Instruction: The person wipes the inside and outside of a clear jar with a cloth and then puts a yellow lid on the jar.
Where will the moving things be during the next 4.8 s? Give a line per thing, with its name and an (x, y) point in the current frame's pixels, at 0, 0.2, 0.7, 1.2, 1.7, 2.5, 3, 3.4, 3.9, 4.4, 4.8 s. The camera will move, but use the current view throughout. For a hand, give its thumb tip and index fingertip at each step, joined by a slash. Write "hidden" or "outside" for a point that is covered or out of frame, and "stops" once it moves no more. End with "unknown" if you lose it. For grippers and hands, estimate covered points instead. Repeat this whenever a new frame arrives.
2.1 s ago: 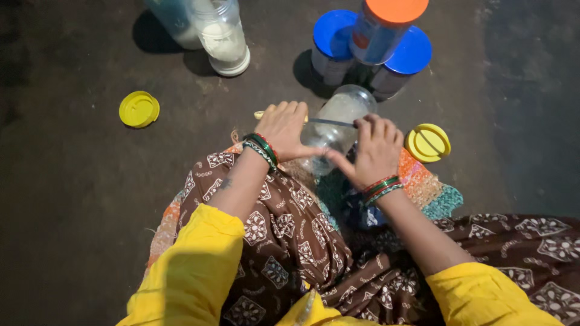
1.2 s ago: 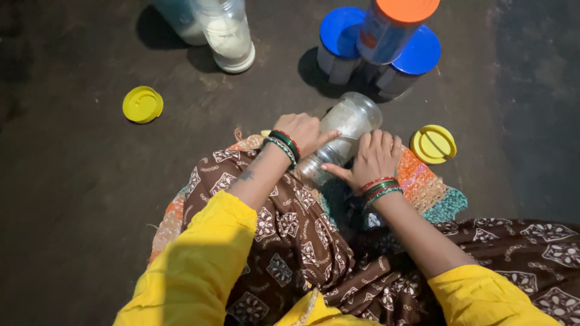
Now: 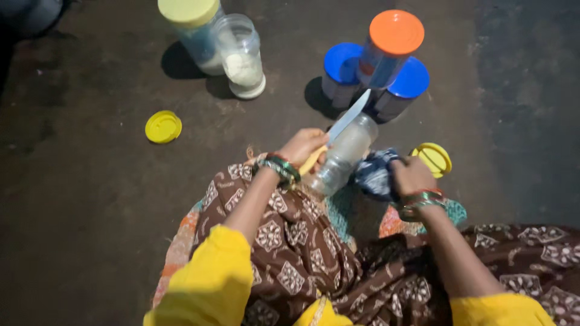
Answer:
clear empty plastic jar: (343, 154) (343, 154) (343, 154) (343, 154) (343, 154) (356, 138) (361, 124) (355, 127) (350, 125) stops
knife with yellow handle: (330, 140) (373, 156) (354, 168) (334, 180) (381, 165) (371, 160) (374, 154) (375, 166) (364, 170) (364, 165) (382, 144)
dark blue patterned cloth: (378, 174) (379, 169) (374, 175) (392, 181) (413, 168) stops
left hand: (328, 134)/(329, 147) (364, 176)/(363, 187) (378, 199)/(372, 203) (339, 185)/(342, 189) (369, 206)/(374, 170) (350, 188)/(318, 144) (355, 173)/(322, 144) (351, 194)/(324, 144) (342, 183)/(324, 139) (340, 184)/(324, 140) (358, 188)/(329, 142)
right hand: (390, 170)/(396, 172) (399, 158)/(389, 164) (410, 155)/(401, 163) (414, 158)/(412, 170) (370, 161)/(362, 165) (377, 169)/(365, 156) (379, 163)/(371, 153) (376, 170)/(371, 165) (365, 172)/(360, 165) (364, 166)/(360, 157) (380, 146)/(378, 142)

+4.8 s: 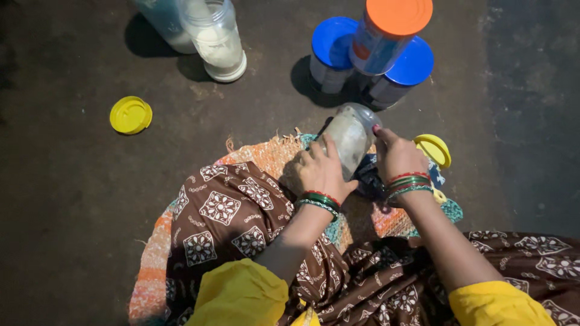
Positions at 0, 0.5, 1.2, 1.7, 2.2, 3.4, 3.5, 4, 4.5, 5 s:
knife with yellow handle: (382, 136) (368, 143) (356, 162) (361, 160) (374, 148) (367, 161) (362, 171) (382, 145) (361, 171) (378, 151)
left hand: (353, 185)/(322, 133) (347, 165)/(317, 134) (345, 156)/(320, 134) (343, 156)/(317, 132) (352, 166)/(321, 135) (357, 179)/(319, 139) (359, 178)/(320, 141) (360, 189)/(319, 146) (355, 184)/(314, 136) (357, 181)/(313, 143)
right hand: (379, 139)/(377, 133) (361, 147)/(361, 138) (355, 155)/(366, 174) (362, 149)/(371, 171) (372, 140)/(376, 154) (365, 153)/(378, 175) (360, 162)/(376, 181) (379, 139)/(387, 160) (356, 163)/(372, 182) (372, 143)/(381, 164)

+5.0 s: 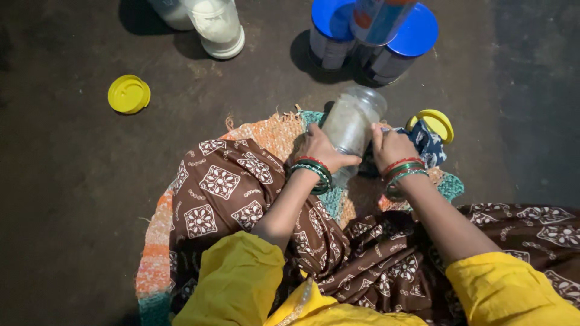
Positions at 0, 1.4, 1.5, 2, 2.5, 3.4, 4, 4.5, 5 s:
knife with yellow handle: (379, 133) (362, 141) (374, 127) (351, 150) (375, 129) (378, 128) (359, 142) (360, 147) (379, 126)
left hand: (358, 162)/(314, 126) (347, 160)/(317, 117) (348, 159)/(319, 119) (344, 155)/(319, 109) (346, 164)/(312, 105) (349, 156)/(315, 119) (348, 155)/(316, 119) (346, 159)/(315, 121) (351, 156)/(316, 118)
right hand: (373, 125)/(382, 146) (359, 133)/(371, 152) (372, 120)/(376, 139) (347, 146)/(363, 162) (374, 123)/(380, 137) (377, 122)/(385, 142) (356, 134)/(369, 153) (359, 140)/(369, 161) (376, 118)/(388, 140)

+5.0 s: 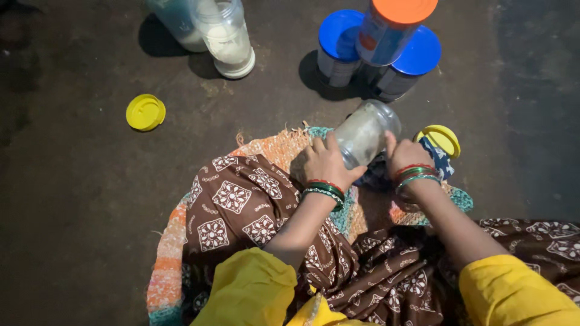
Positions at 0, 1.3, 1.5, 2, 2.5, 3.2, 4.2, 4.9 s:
knife with yellow handle: (391, 139) (364, 168) (370, 163) (393, 144) (385, 153) (393, 143) (401, 136) (375, 150)
left hand: (363, 170)/(328, 132) (354, 170)/(333, 135) (356, 179)/(337, 138) (365, 177)/(337, 136) (363, 175)/(336, 137) (366, 175)/(336, 135) (366, 174)/(335, 135) (361, 177)/(335, 137)
right hand: (388, 132)/(400, 153) (362, 165)/(377, 183) (366, 157)/(380, 177) (392, 137)/(403, 158) (376, 150)/(389, 159) (391, 136)/(401, 158) (400, 131)/(410, 136) (372, 149)/(380, 149)

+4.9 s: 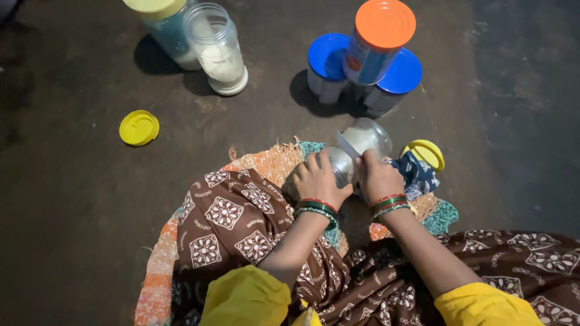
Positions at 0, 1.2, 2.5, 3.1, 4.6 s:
clear empty plastic jar: (353, 152) (349, 152) (350, 151) (348, 164) (348, 160)
knife with yellow handle: (362, 162) (382, 151) (382, 151) (383, 151) (359, 164)
right hand: (359, 161)/(366, 162) (379, 146)/(387, 151) (377, 147)/(383, 150) (380, 146)/(385, 148) (356, 164)/(363, 167)

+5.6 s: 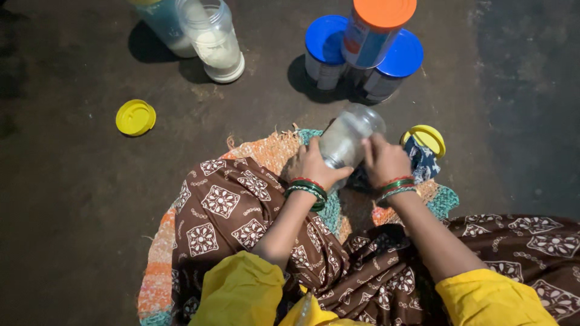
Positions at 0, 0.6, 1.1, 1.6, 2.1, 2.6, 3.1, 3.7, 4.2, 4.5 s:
knife with yellow handle: (370, 145) (358, 152) (379, 140) (370, 145) (382, 135) (377, 136) (356, 154) (360, 148) stops
left hand: (350, 173)/(316, 135) (345, 173)/(316, 145) (348, 173)/(316, 142) (349, 177)/(317, 146) stops
right hand: (365, 140)/(371, 145) (356, 152)/(363, 155) (378, 139)/(383, 139) (366, 145)/(369, 145) (382, 135)/(387, 131) (378, 138)/(381, 134) (357, 156)/(357, 149) (364, 152)/(364, 144) stops

